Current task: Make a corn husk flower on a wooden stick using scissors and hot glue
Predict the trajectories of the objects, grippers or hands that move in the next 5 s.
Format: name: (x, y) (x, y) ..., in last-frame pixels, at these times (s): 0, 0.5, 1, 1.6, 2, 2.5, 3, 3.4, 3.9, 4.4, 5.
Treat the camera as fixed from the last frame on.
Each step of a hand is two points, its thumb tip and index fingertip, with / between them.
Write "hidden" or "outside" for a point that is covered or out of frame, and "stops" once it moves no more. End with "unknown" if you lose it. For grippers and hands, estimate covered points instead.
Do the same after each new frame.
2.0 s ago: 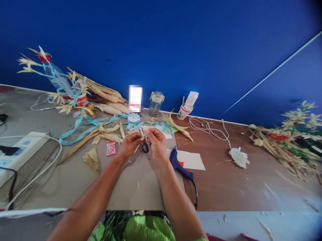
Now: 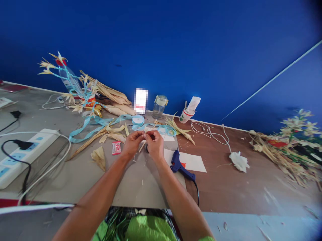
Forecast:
right hand: (146, 134)/(147, 135) (151, 134)/(148, 134) (149, 135)/(149, 136) (150, 137)/(149, 139) (149, 136)/(148, 136) (150, 136)/(149, 138) (149, 136)/(150, 135) (150, 135)/(150, 137) (149, 136)/(147, 138) (153, 135)/(153, 131) (149, 148)/(155, 144)

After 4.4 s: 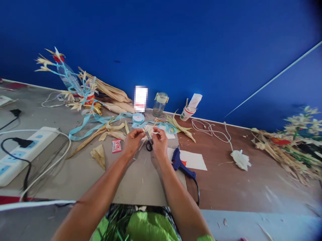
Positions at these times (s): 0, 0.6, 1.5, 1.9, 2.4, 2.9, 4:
black-handled scissors: (149, 142) (149, 141) (152, 137) (148, 140) (145, 138) (161, 138) (164, 143)
small corn husk piece: (148, 131) (142, 131) (140, 130) (143, 132) (141, 132) (136, 129) (141, 131)
left hand: (146, 133)/(144, 133) (142, 132)/(141, 131) (140, 129)/(137, 130) (144, 132)/(141, 133) (143, 132)/(142, 131) (135, 128)/(136, 127) (137, 130)/(141, 130)
right hand: (152, 133)/(153, 128) (149, 146)/(155, 142) (154, 141)/(153, 135) (148, 145)/(145, 137) (147, 143)/(144, 135) (166, 143)/(156, 141) (170, 149)/(160, 149)

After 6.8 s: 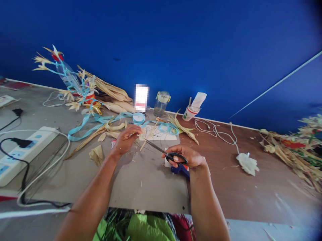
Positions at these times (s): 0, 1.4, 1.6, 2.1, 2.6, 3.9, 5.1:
black-handled scissors: (166, 153) (165, 153) (165, 153) (166, 155) (170, 149) (159, 152) (156, 151)
small corn husk piece: (141, 137) (142, 137) (142, 137) (141, 136) (142, 135) (136, 132) (135, 132)
left hand: (139, 134)/(141, 134) (141, 134)/(142, 136) (141, 135)/(142, 136) (139, 134)/(141, 134) (139, 134)/(140, 133) (134, 131)/(134, 132) (132, 129)/(134, 130)
right hand: (175, 160)/(163, 158) (171, 159)/(163, 157) (170, 160)/(163, 157) (173, 163)/(164, 159) (175, 157)/(166, 153) (166, 159)/(156, 156) (161, 156)/(153, 155)

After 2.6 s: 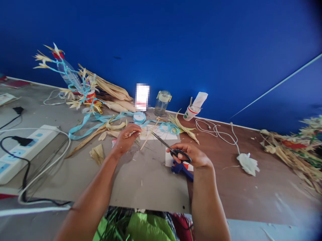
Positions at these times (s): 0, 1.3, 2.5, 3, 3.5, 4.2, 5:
black-handled scissors: (171, 149) (160, 152) (157, 150) (157, 149) (156, 148) (156, 149) (157, 152)
small corn husk piece: (142, 134) (137, 131) (136, 131) stops
left hand: (140, 133)/(141, 133) (135, 130)/(135, 131) (133, 128)/(135, 129) (130, 127)/(132, 128) (132, 127)/(134, 129) (132, 127)/(134, 128) (129, 127)/(132, 126)
right hand: (176, 156)/(167, 152) (167, 158)/(157, 156) (162, 156)/(153, 155) (162, 154)/(153, 154) (160, 153)/(153, 153) (160, 154)/(152, 153) (165, 157)/(153, 156)

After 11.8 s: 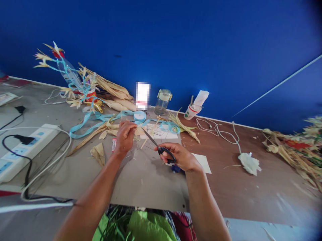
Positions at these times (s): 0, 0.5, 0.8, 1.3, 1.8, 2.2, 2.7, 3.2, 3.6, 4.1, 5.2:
black-handled scissors: (158, 147) (160, 143) (158, 144) (160, 140) (156, 139) (157, 138) (155, 135) (159, 138) stops
small corn husk piece: (138, 131) (138, 130) (138, 131) (138, 130) (134, 124) (134, 125) (134, 126) (137, 129) (138, 129) (141, 130) (141, 130)
left hand: (136, 128)/(138, 129) (135, 127)/(137, 128) (135, 127)/(137, 128) (136, 127)/(137, 127) (136, 126)/(135, 127) (137, 127)/(133, 126) (136, 126)/(135, 128) (136, 126)/(133, 128) (140, 128)/(137, 129) (143, 130)/(143, 128) (142, 131)/(142, 130)
right hand: (162, 153)/(155, 151) (160, 149)/(157, 145) (160, 152)/(155, 148) (159, 145)/(159, 140) (156, 144)/(159, 138) (156, 143)/(159, 141) (154, 144)/(156, 141) (143, 134)/(140, 130) (138, 136)/(135, 132) (140, 133)/(137, 135) (140, 135)/(137, 137)

